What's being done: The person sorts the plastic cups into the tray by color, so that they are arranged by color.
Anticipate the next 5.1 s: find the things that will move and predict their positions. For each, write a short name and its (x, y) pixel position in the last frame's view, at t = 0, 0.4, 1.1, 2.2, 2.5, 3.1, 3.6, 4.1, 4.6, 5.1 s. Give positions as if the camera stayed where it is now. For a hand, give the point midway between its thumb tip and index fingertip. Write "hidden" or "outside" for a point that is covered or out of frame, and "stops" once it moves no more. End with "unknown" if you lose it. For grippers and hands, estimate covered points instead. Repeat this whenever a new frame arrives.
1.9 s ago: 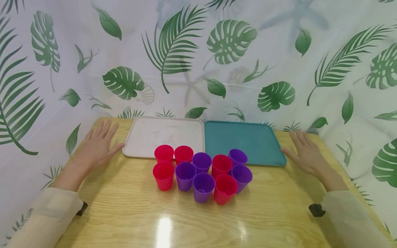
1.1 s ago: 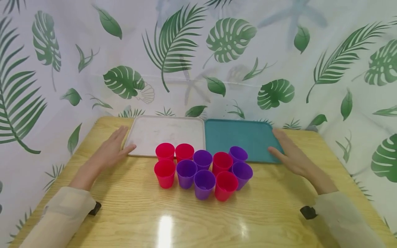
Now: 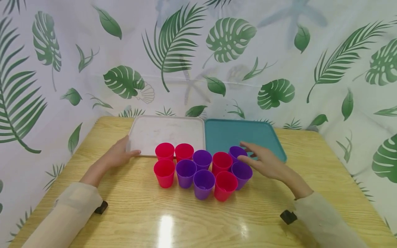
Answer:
purple plastic cup: (237, 154) (237, 154) (238, 154) (255, 137) (262, 125) (267, 113) (266, 115) (268, 119) (267, 121) (267, 126)
right hand: (242, 148) (238, 148) (237, 149) (258, 128) (265, 116) (270, 106) (267, 108) (268, 112) (269, 113) (267, 118)

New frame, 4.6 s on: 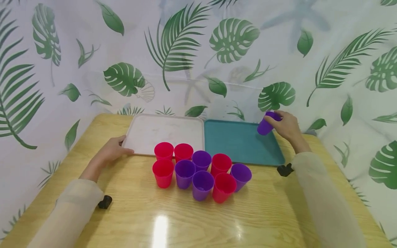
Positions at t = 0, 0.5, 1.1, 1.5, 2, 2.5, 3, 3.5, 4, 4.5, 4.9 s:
purple plastic cup: (241, 176) (241, 176) (241, 176) (241, 176) (241, 176) (241, 176) (241, 176) (241, 176) (244, 178) (261, 163) (271, 144)
right hand: (270, 116) (267, 120) (270, 116) (279, 113) (266, 130) (248, 155) (243, 169) (241, 170) (243, 171) (260, 155) (270, 137)

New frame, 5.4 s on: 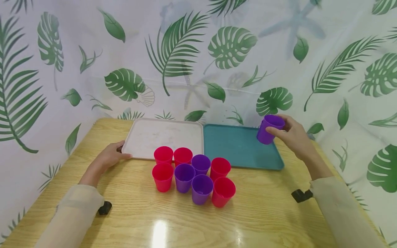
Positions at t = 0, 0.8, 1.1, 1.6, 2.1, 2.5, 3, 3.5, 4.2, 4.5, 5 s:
purple plastic cup: (270, 130) (259, 115) (256, 112) (250, 112) (244, 118) (242, 123) (245, 127) stops
right hand: (270, 123) (260, 108) (258, 106) (252, 107) (246, 115) (246, 119) (247, 119) (254, 115) (242, 133) (225, 148) (214, 158)

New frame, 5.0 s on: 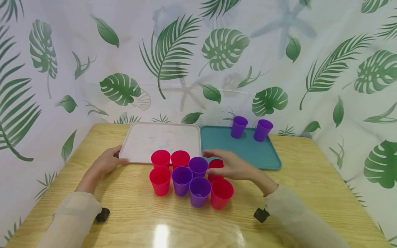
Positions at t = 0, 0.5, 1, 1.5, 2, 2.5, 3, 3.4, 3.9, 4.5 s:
purple plastic cup: (198, 167) (198, 167) (198, 167) (199, 166) (206, 146) (224, 120) (238, 115) (238, 117) (223, 120) (216, 126)
right hand: (210, 159) (207, 160) (204, 162) (204, 160) (214, 140) (232, 115) (244, 109) (243, 111) (228, 114) (221, 120)

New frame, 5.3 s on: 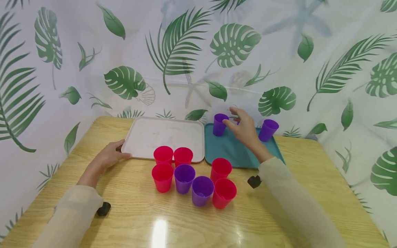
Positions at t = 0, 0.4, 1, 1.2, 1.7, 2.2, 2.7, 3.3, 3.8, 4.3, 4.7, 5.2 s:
purple plastic cup: (202, 191) (202, 191) (202, 191) (202, 191) (202, 191) (202, 191) (203, 191) (209, 173) (208, 153) (229, 132) (245, 128) (243, 132)
right hand: (230, 115) (230, 122) (221, 151) (217, 162) (210, 175) (208, 182) (207, 185) (215, 166) (214, 146) (233, 124) (248, 120) (247, 124)

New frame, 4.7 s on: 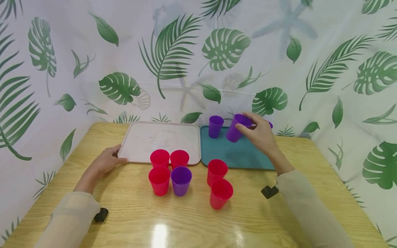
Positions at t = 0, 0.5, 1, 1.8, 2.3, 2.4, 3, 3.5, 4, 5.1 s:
purple plastic cup: (238, 128) (238, 133) (229, 136) stops
right hand: (242, 120) (242, 125) (232, 129) (235, 125) (222, 133) (218, 137) (198, 165) (195, 169) (192, 171) (187, 176)

